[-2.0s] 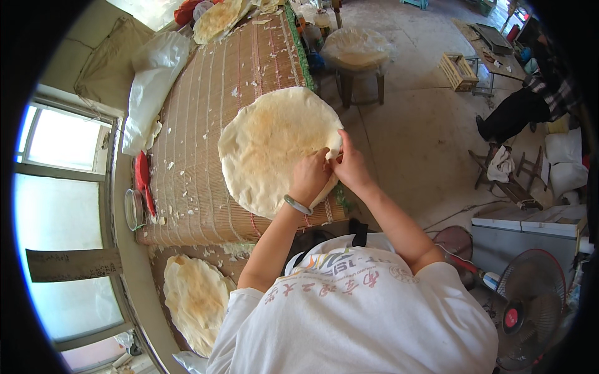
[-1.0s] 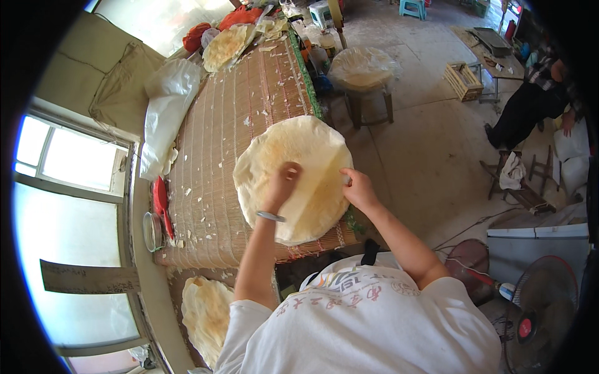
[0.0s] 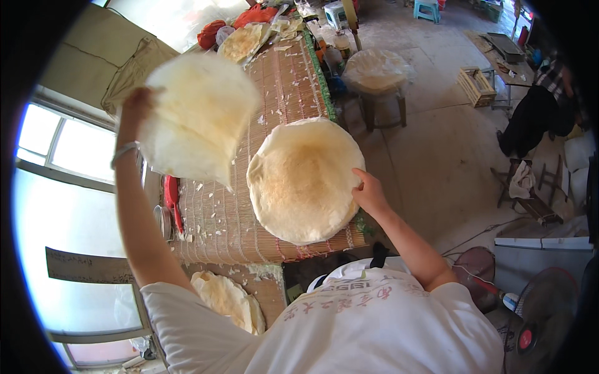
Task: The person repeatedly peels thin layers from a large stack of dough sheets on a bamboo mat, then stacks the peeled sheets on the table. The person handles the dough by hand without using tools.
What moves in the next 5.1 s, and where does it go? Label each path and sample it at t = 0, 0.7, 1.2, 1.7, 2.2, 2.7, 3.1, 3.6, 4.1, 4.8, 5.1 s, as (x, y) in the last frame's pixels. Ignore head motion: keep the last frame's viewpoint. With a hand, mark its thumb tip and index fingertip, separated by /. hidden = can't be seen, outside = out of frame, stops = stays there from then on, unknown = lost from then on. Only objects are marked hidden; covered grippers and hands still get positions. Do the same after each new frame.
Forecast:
thin round dough sheets: (198, 117) (301, 182) (282, 176) (247, 130) (293, 176) (282, 186) (252, 290) (195, 307) (206, 310) stops
thin round dough sheets: hidden hidden hidden hidden hidden hidden hidden hidden (263, 212) (300, 186) (303, 184)
left hand: (160, 89)/(167, 91) (350, 200)/(344, 189) (274, 171)/(275, 168) (262, 159)/(267, 150) (309, 199)/(314, 182) (236, 279)/(234, 257) (191, 319)/(188, 312) (199, 351)/(198, 345) (239, 300)/(237, 294) (356, 213)/(351, 198) (351, 209)/(349, 195)
right hand: (359, 188)/(358, 169) (355, 187)/(354, 169) (351, 187)/(354, 166) (369, 184)/(366, 173) (347, 186)/(357, 150) (283, 179)/(274, 175) (201, 266)/(199, 260) (196, 317)/(194, 319) (268, 282)/(264, 277) (371, 190)/(370, 179) (373, 187)/(370, 177)

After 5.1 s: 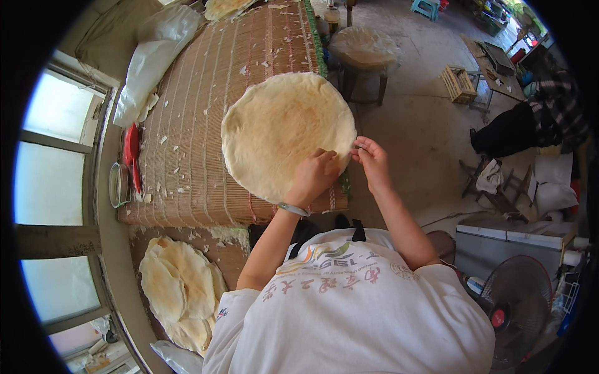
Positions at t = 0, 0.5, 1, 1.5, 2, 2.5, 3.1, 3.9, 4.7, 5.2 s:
thin round dough sheets: (287, 137) (289, 134) (283, 127) (287, 130) (207, 66) (289, 136) (290, 136) (213, 106) (292, 139) (290, 139)
left hand: (335, 170)/(335, 154) (328, 160)/(327, 155) (295, 134)/(294, 133) (315, 143)/(314, 137) (172, 32)/(179, 34) (335, 150)/(333, 143) (323, 183)/(325, 167) (182, 46)/(187, 50) (327, 182)/(328, 172) (319, 180)/(319, 175)
right hand: (359, 150)/(356, 139) (348, 156)/(354, 141) (341, 165)/(341, 155) (328, 147)/(352, 121) (327, 159)/(333, 141) (341, 160)/(326, 161) (336, 173)/(329, 173) (339, 176)/(335, 187) (339, 174)/(339, 179) (334, 172)/(338, 180)

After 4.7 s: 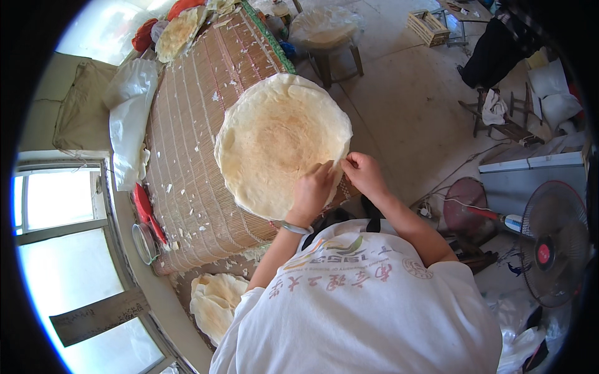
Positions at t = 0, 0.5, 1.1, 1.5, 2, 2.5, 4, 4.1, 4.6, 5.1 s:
thin round dough sheets: (283, 146) (281, 146) (269, 148) (182, 152) (106, 149) (228, 307) (237, 321) stops
left hand: (332, 175)/(329, 164) (323, 175)/(322, 170) (229, 144)/(235, 141) (116, 126)/(121, 120) (56, 148)/(60, 139) (157, 327)/(146, 312) (272, 310)/(266, 307) (274, 283)/(268, 278) (316, 199)/(288, 184) (303, 198)/(300, 188)
right hand: (341, 162)/(343, 166) (335, 162)/(343, 168) (336, 162)/(338, 174) (348, 163)/(349, 174) (352, 128)/(352, 118) (215, 224)/(184, 185) (291, 234)/(284, 229) (325, 182)/(319, 169) (333, 145)/(332, 140) (325, 107)/(324, 105)

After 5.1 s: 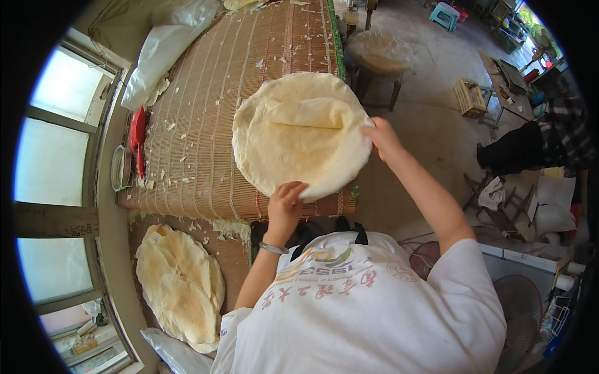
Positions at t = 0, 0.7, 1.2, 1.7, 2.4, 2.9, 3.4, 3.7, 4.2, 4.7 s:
thin round dough sheets: (301, 137) (302, 137) (301, 137) (302, 134) (298, 132) (229, 67) (234, 74) (174, 20) (275, 120) (289, 137)
left hand: (299, 196)/(301, 185) (302, 194)/(306, 181) (306, 199)/(313, 179) (311, 187)/(321, 177) (310, 151)/(310, 148) (203, 3)/(195, 8) (218, 10)/(216, 5) unknown
right hand: (357, 125)/(357, 122) (366, 138)/(372, 125) (370, 168)/(372, 159) (343, 206)/(339, 199) (343, 172)/(346, 164) (342, 175)/(341, 166) (341, 161)/(334, 143) (338, 155)/(345, 135) (335, 159)/(333, 144) (338, 139)/(351, 110)

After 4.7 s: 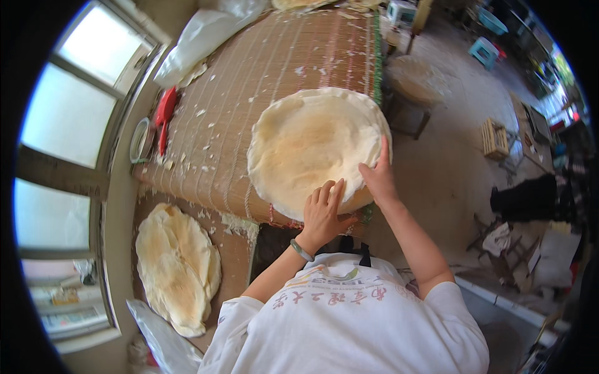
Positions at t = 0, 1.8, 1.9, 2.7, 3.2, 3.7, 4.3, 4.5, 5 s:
thin round dough sheets: (316, 150) (174, 256) stops
thin round dough sheets: hidden (295, 158) (295, 158) (326, 154) (330, 151) (330, 150) (324, 144) (325, 146) (308, 132)
left hand: (349, 213)/(343, 182) (207, 267)/(206, 260) (213, 262)/(212, 255) (354, 202)/(357, 188) (351, 184)/(348, 183) (342, 176)/(342, 175) (329, 163)/(327, 163) (326, 154)/(322, 157) (275, 119)/(283, 115)
right hand: (363, 162)/(381, 137) (265, 225)/(261, 222) (279, 220)/(275, 216) (387, 188)/(385, 176) (374, 200)/(373, 185) (366, 206)/(366, 190) (358, 208)/(361, 192) (362, 199)/(367, 180) (363, 185)/(369, 168)

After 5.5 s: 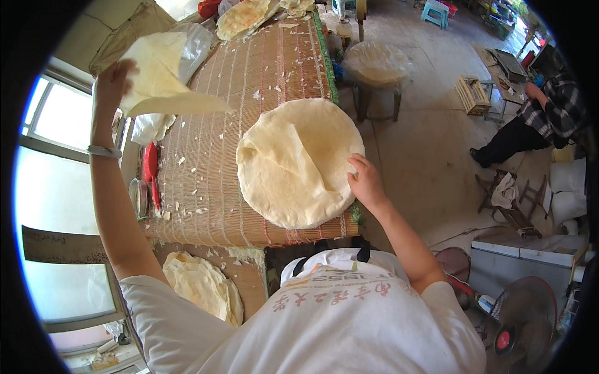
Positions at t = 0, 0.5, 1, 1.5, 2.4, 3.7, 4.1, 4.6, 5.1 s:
thin round dough sheets: (159, 79) (200, 134) (163, 117) (298, 163) (232, 130) (303, 160) (303, 159) (297, 157) (287, 161)
left hand: (128, 66)/(134, 64) (138, 103)/(142, 108) (117, 92)/(120, 96) (320, 206)/(326, 194) (187, 121)/(193, 121) (316, 212)/(321, 199) (315, 213)/(320, 198) (312, 200)/(313, 189) (324, 208)/(317, 188)
right hand: (349, 175)/(351, 160) (309, 193)/(310, 173) (302, 205)/(300, 202) (350, 196)/(346, 193) (286, 200)/(286, 191) (359, 169)/(361, 167) (357, 165)/(360, 158) (361, 153)/(364, 148) (333, 141)/(331, 139)

